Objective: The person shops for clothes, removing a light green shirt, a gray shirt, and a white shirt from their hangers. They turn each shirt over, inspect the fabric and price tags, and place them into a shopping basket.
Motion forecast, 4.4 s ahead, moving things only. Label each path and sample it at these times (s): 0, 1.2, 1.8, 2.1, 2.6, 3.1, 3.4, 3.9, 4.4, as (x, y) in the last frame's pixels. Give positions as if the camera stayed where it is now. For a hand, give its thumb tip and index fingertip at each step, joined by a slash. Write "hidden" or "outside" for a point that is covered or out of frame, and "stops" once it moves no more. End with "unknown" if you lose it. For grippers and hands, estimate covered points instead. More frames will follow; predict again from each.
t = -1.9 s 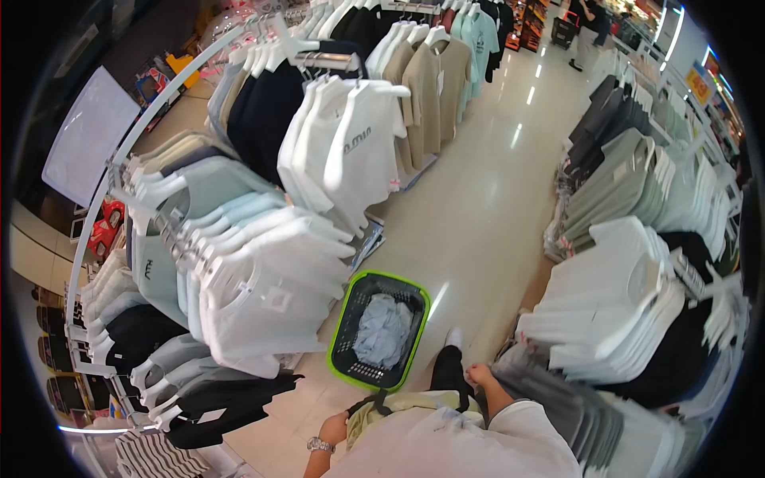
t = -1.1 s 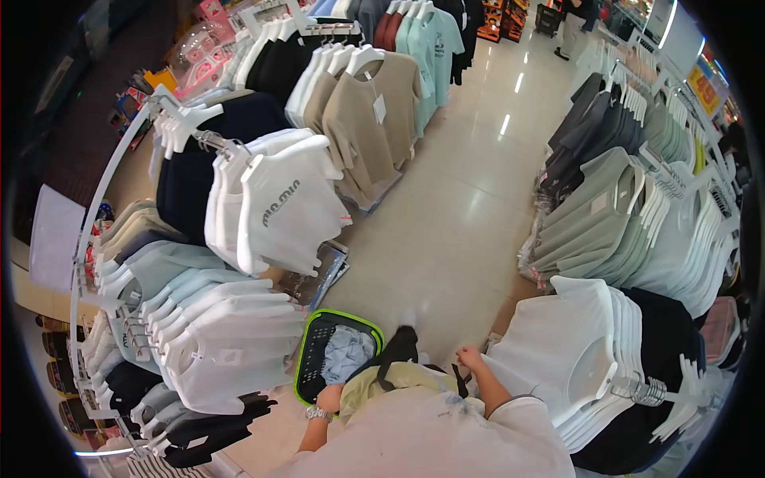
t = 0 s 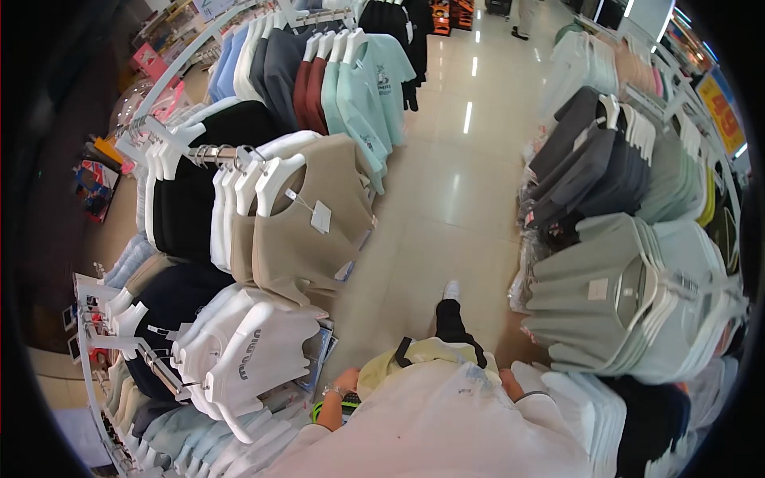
light green printed T-shirt: (375, 96) (375, 96) (370, 88) (375, 85) (378, 83) (375, 72) stops
white plastic hanger: (355, 42) (355, 42) (355, 42) (352, 48) (354, 53) stops
left hand: (368, 379)/(365, 379) (376, 106)/(369, 101) (350, 106)/(348, 113) (373, 130)/(373, 137) (380, 134)/(381, 142) (371, 71)/(347, 71) (369, 70)/(355, 69) (377, 97)/(379, 105) (375, 112)/(373, 113)
right hand: (492, 375)/(494, 378) (526, 232)/(527, 236) (402, 73)/(402, 75) (352, 64)/(352, 70) (354, 66)/(355, 69) (355, 68)/(356, 72) (357, 69)/(360, 73) (354, 66)/(359, 69) (358, 65)/(366, 68)

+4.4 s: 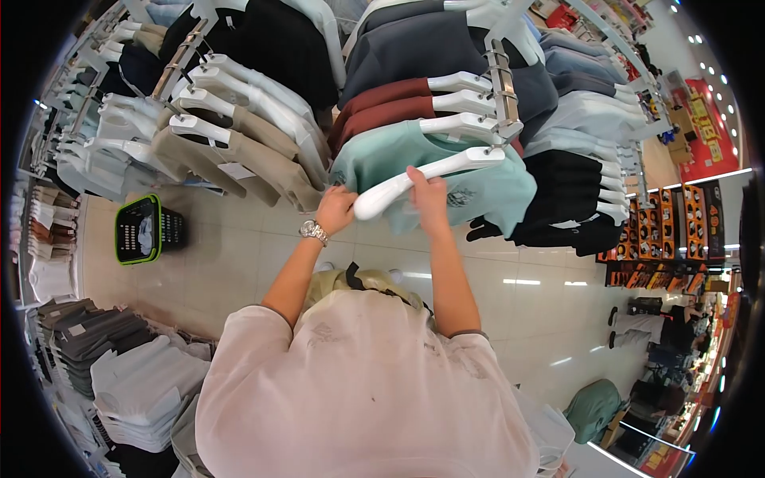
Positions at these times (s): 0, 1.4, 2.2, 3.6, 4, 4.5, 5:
light green printed T-shirt: (454, 195) (384, 242) (388, 259) (210, 270) (219, 261) (223, 288) (214, 297)
white plastic hanger: (460, 160) (451, 134) stops
left hand: (358, 206)/(355, 204) (373, 213)/(385, 215) (350, 293)/(364, 260) (187, 273)/(192, 245) (205, 257)/(205, 234) (211, 286)/(202, 262) (191, 309)/(186, 287)
right hand: (411, 168)/(411, 182) (405, 254)/(420, 230) (433, 237)/(393, 216) (222, 257)/(222, 239) (227, 226)/(224, 213) (227, 274)/(220, 249) (228, 263)/(217, 247)

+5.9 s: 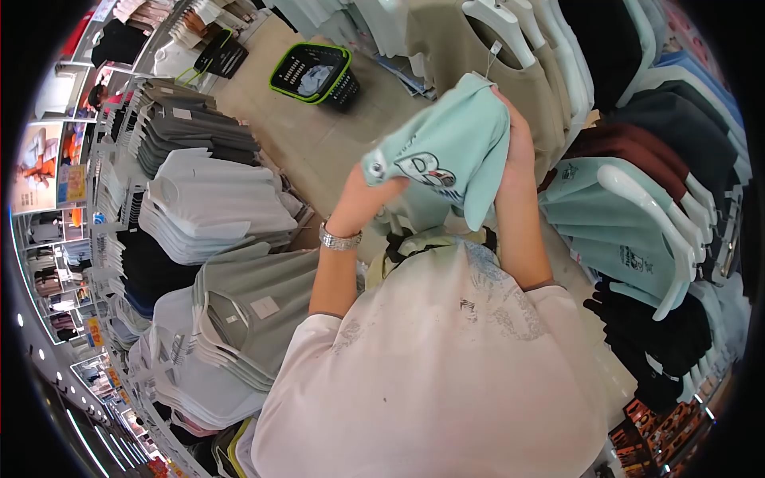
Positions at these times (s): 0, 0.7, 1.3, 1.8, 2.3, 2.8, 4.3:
light green printed T-shirt: (445, 153) (442, 189) (436, 196) (454, 201) (451, 206) (431, 207) (396, 131)
left hand: (409, 187)/(408, 160) (405, 192)/(415, 164) (380, 152)/(404, 146) (415, 213)/(421, 178) (407, 194)/(424, 171) (390, 203)/(405, 182) (334, 118)/(363, 107)
right hand: (493, 92)/(474, 90) (466, 164)/(461, 145) (453, 208)/(440, 173) (486, 180)/(467, 161) (491, 169)/(481, 150) (471, 165)/(454, 152) (478, 80)/(452, 72)

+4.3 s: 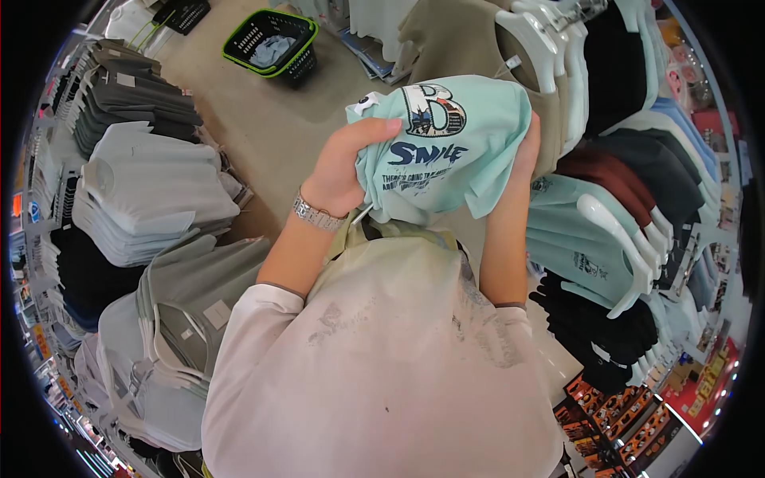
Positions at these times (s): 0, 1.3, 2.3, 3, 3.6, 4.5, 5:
light green printed T-shirt: (440, 146) (219, 54) (177, 8) (187, 25) outside outside outside
left hand: (392, 122)/(424, 114) (174, 73)/(192, 54) (146, 35)/(159, 22) (191, 18)/(191, 16) (157, 22)/(160, 15) outside outside
right hand: (522, 107)/(498, 90) outside outside (169, 37)/(165, 40) outside outside outside

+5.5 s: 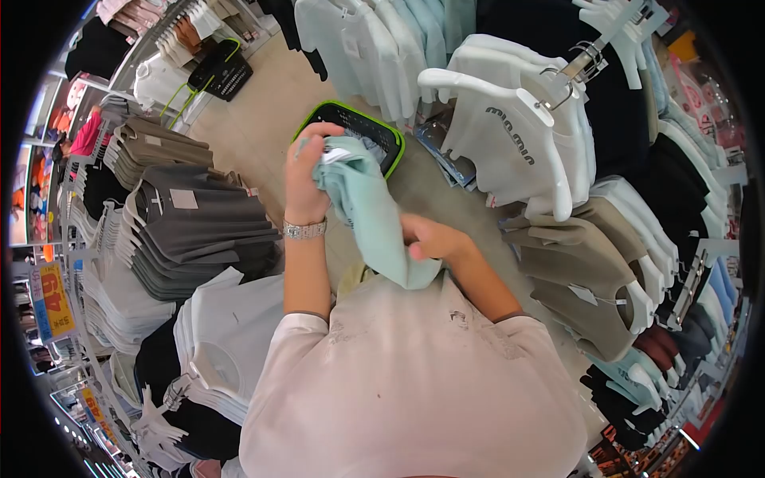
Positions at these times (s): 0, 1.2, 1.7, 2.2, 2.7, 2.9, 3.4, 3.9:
light green printed T-shirt: (373, 215) (467, 250) (491, 244) (456, 260) (483, 256) (489, 262) (481, 312) (434, 297)
left hand: (314, 137)/(337, 132) (385, 194)/(384, 181) (418, 172)/(411, 165) (445, 219)/(454, 200) (443, 280)/(444, 269) (431, 313)/(434, 302) (436, 414)/(430, 397) (263, 318)/(251, 301)
right hand: (396, 253)/(377, 235) (544, 258)/(549, 227) (585, 234)/(592, 218) (461, 235)/(451, 225) (541, 203)/(519, 195) (547, 199)/(525, 193) (511, 211)/(494, 213) (610, 225)/(598, 240)

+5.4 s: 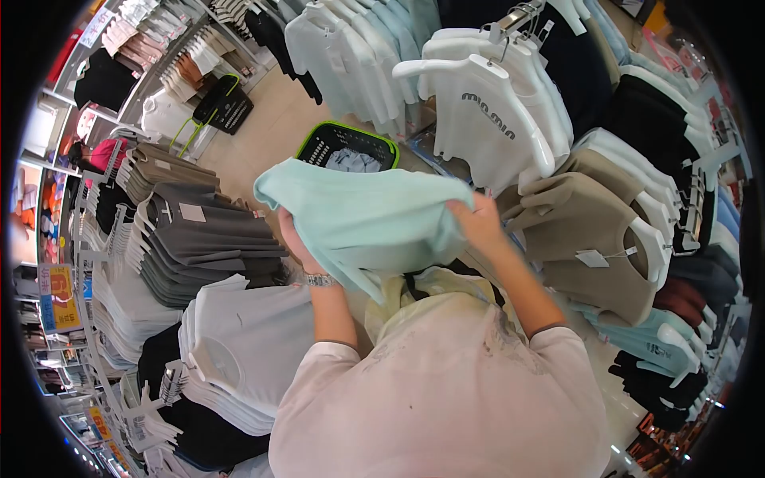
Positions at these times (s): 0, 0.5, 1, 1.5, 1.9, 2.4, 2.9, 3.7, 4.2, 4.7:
light green printed T-shirt: (368, 221) (476, 197) (486, 209) (368, 200) (392, 147) (429, 114) (335, 111) (321, 118) hidden hidden
left hand: (287, 205)/(306, 177) (337, 208)/(345, 195) (361, 205)/(371, 199) (343, 179)/(356, 167) (357, 232)/(361, 230) (364, 208)/(371, 208) (261, 193)/(275, 186) (259, 215)/(280, 200) unknown
right hand: (450, 202)/(443, 199) (616, 121)/(589, 109) (614, 114)/(586, 103) (379, 225)/(381, 195) (428, 101)/(399, 93) (403, 56)/(375, 47) outside outside unknown

